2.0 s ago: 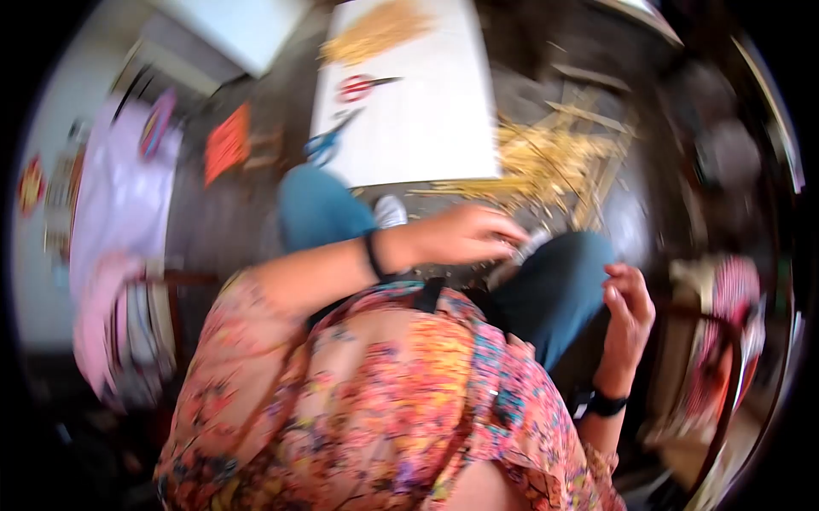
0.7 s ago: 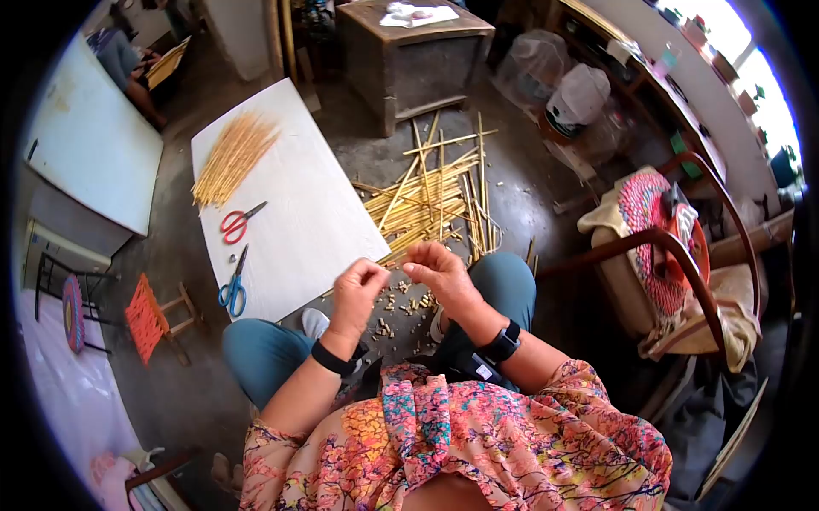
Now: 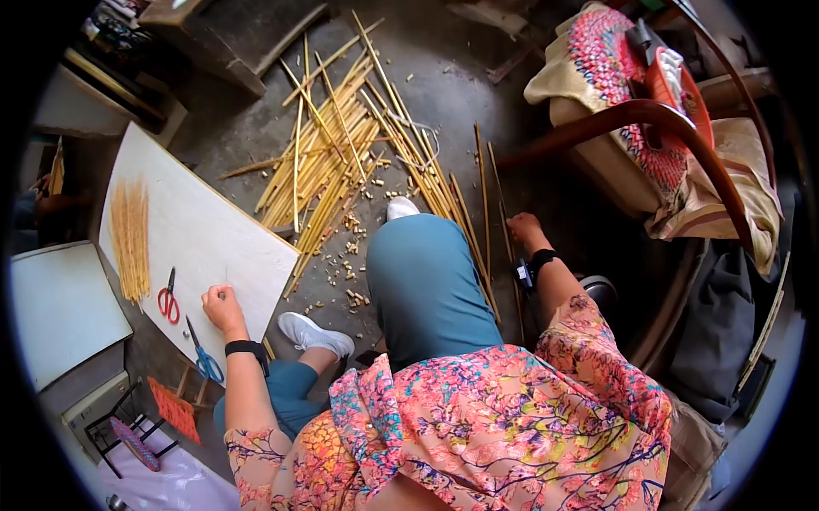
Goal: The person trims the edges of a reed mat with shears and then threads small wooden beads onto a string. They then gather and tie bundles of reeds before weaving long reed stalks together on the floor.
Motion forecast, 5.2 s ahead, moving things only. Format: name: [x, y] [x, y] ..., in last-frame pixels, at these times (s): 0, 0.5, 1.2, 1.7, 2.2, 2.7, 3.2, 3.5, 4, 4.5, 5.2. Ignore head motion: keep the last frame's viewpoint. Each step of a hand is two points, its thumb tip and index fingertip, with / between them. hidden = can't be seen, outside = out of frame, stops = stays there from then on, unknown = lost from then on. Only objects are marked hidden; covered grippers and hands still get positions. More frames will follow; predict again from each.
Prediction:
small bunch of long reed stalks: [442, 198] [442, 198] [443, 176] [477, 185] [418, 153] [336, 204] [355, 230] [323, 251] [330, 307] [307, 286] [557, 60]
white tie strip: [422, 134] [422, 134] [422, 134] [498, 144] [320, 71] [241, 131] [148, 243] [149, 321] [136, 397] [140, 358] [295, 306]
left hand: [228, 283]/[226, 286] [227, 285]/[221, 283] [229, 284]/[224, 280] [230, 283]/[224, 279] [231, 282]/[220, 276] [130, 297]/[164, 260] [161, 369]/[134, 330] [189, 418]/[148, 354] [137, 449]/[116, 395] [171, 457]/[141, 421] [207, 354]/[210, 352]
right hand: [505, 215]/[510, 225] [485, 221]/[509, 212] [458, 218]/[466, 206] [469, 222]/[476, 216] [430, 193]/[432, 184] [397, 254]/[380, 221] [451, 304]/[429, 253] [427, 310]/[415, 270] [434, 364]/[421, 317] [421, 355]/[386, 307] [492, 102]/[510, 54]

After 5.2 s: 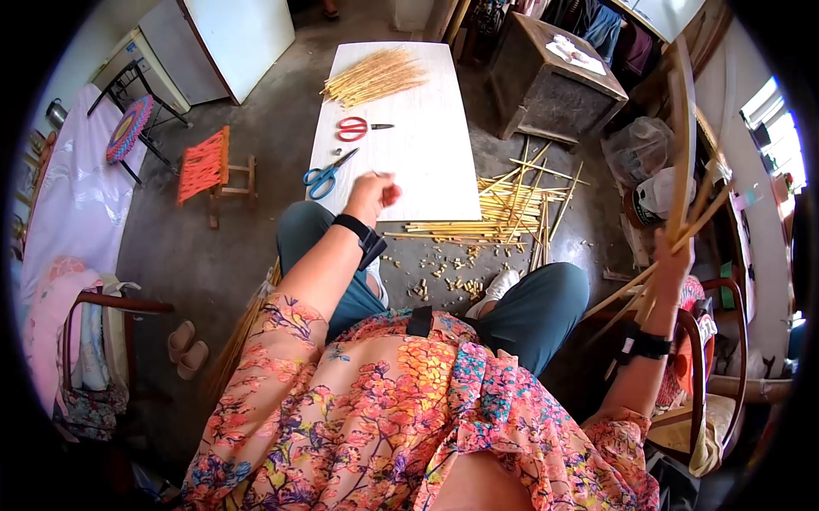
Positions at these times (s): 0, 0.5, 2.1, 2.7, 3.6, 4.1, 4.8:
small bunch of long reed stalks: [676, 236] [685, 151] [168, 229] [249, 252] hidden hidden hidden
white tie strip: [438, 239] [458, 294] stops
single thin reed stalk: [525, 194] [525, 194] [525, 194] [525, 194] [525, 194] [525, 194] [513, 215]
left hand: [393, 172]/[393, 175] [500, 195]/[492, 145] [176, 191]/[170, 177] [229, 277]/[215, 263] [544, 168]/[529, 155] [514, 185]/[501, 165] [501, 206]/[502, 203]
right hand: [661, 227]/[670, 222] [676, 111]/[677, 79] [439, 188]/[432, 188] [602, 216]/[597, 220] [558, 270]/[566, 269] [547, 234]/[560, 226] [547, 255]/[549, 253]

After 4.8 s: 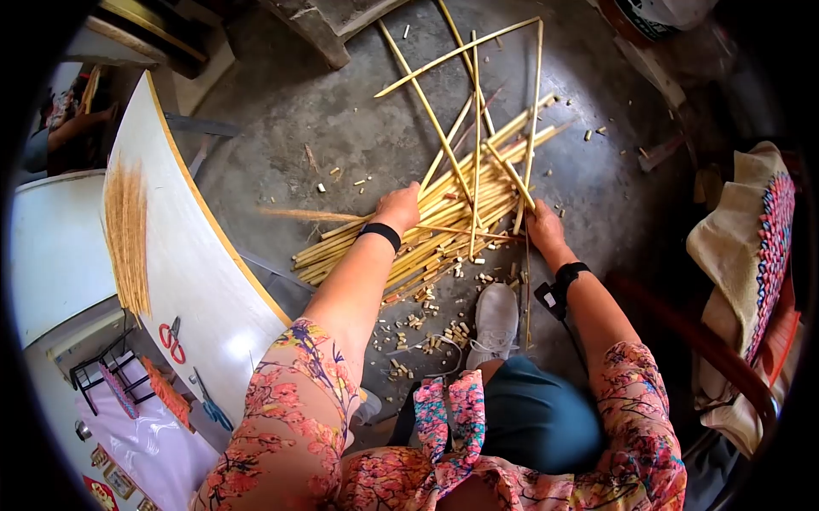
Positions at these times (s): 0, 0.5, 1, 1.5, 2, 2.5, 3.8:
large bunch of reed stalks: [435, 211] [448, 212] [448, 212] [431, 239] [446, 240] [461, 246] [452, 262]
single thin reed stalk: [429, 227] [437, 270] stops
left hand: [409, 203]/[410, 191] [413, 128]/[407, 96] [440, 134]/[435, 137] [505, 237]/[512, 224] [487, 252]/[498, 218] [440, 165]/[440, 145] [465, 283]/[487, 232]
right hand: [532, 213]/[534, 207] [532, 195]/[547, 200] [543, 175]/[546, 172] [515, 183]/[525, 178] [574, 167]/[574, 168] [556, 260]/[556, 250] [533, 273]/[532, 265]

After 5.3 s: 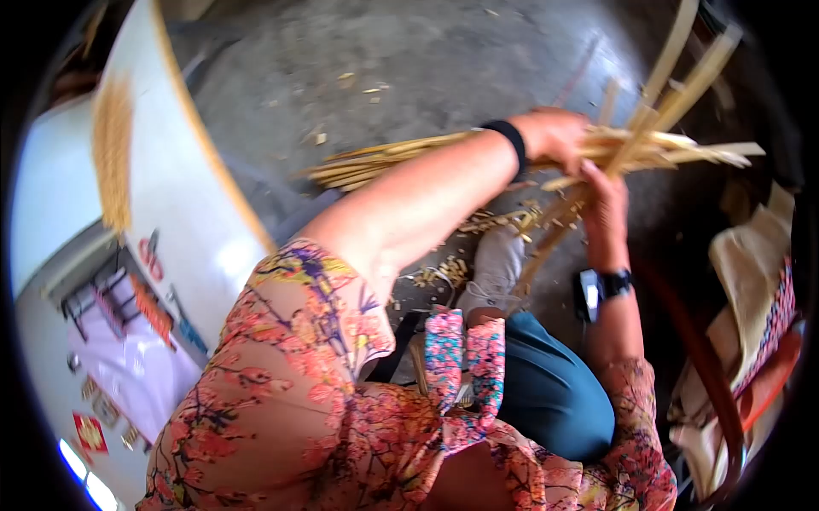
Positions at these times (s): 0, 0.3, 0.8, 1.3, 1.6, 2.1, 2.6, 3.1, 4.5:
large bunch of reed stalks: [550, 151] [741, 160] [559, 87] hidden hidden [138, 387] [246, 376] [243, 364] [200, 370]
left hand: [567, 170]/[583, 142] [692, 158]/[731, 104] [532, 147]/[541, 55] unknown
right hand: [588, 161]/[586, 147] [731, 158]/[729, 130] [498, 116]/[532, 49] [212, 501]/[481, 73] unknown

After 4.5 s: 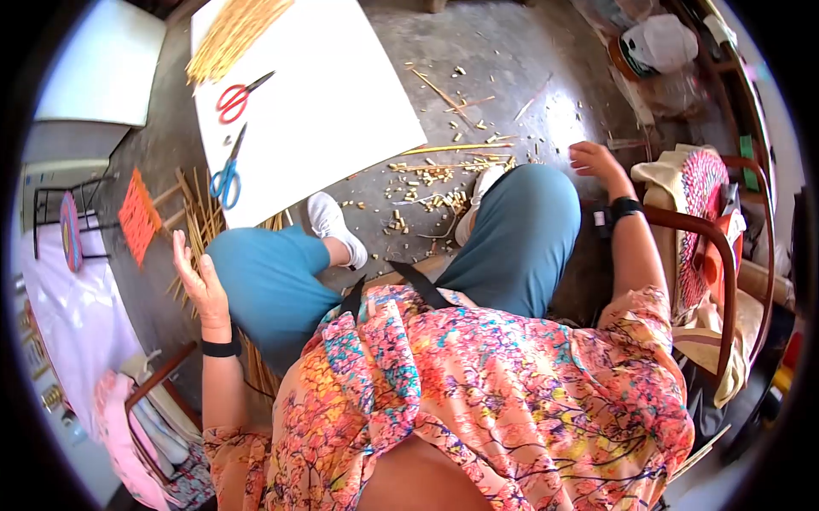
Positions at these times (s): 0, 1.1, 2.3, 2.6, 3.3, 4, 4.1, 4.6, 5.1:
small metal thimble: [228, 139] [228, 139] [228, 139] [228, 139] [228, 139] [228, 139] [228, 139] [212, 148] hidden
single thin reed stalk: [454, 148] [460, 147] [265, 264] [185, 327] [185, 327] hidden hidden hidden hidden
left hand: [198, 251]/[177, 230] [214, 218]/[196, 191] [201, 246]/[198, 235] [211, 218]/[200, 206] [242, 201]/[211, 173] [246, 197]/[223, 170] [233, 177]/[217, 162] [219, 149]/[216, 140] [226, 130]/[226, 122]
right hand: [571, 148]/[568, 148] [520, 148]/[522, 147] [427, 95]/[431, 80] [379, 158]/[382, 147] [371, 191]/[375, 187] [376, 179]/[378, 176] [374, 176]/[375, 173] [360, 193]/[361, 181] [327, 201]/[311, 175]

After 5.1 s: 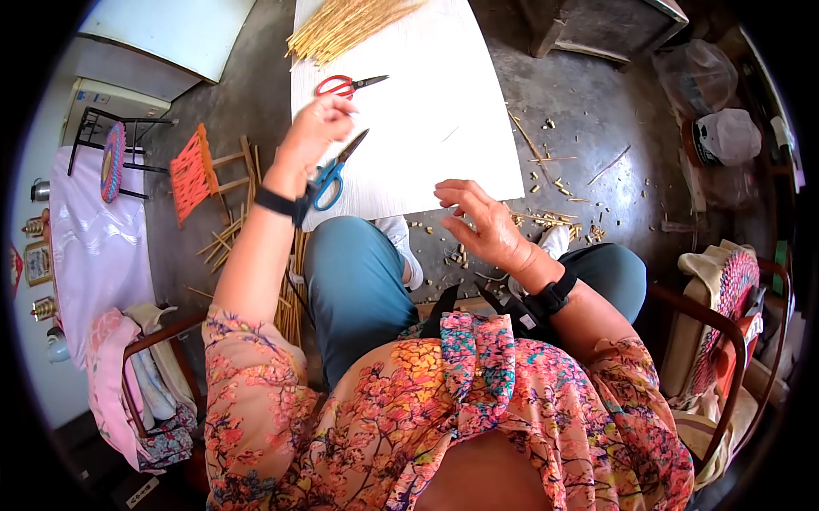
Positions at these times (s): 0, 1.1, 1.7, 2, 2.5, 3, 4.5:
small metal thimble: hidden [482, 265] [524, 272] [550, 278] [557, 296] [547, 320] hidden
left hand: [353, 118]/[355, 110] [508, 289]/[491, 277] [555, 301]/[535, 287] [585, 318]/[566, 293] [584, 338]/[579, 309] [574, 371]/[574, 332] unknown
right hand: [446, 221]/[440, 193] [488, 348]/[488, 336] [523, 360]/[524, 355] [559, 396]/[550, 375] [554, 388]/[551, 376] [558, 384]/[559, 379] [623, 318]/[624, 313]

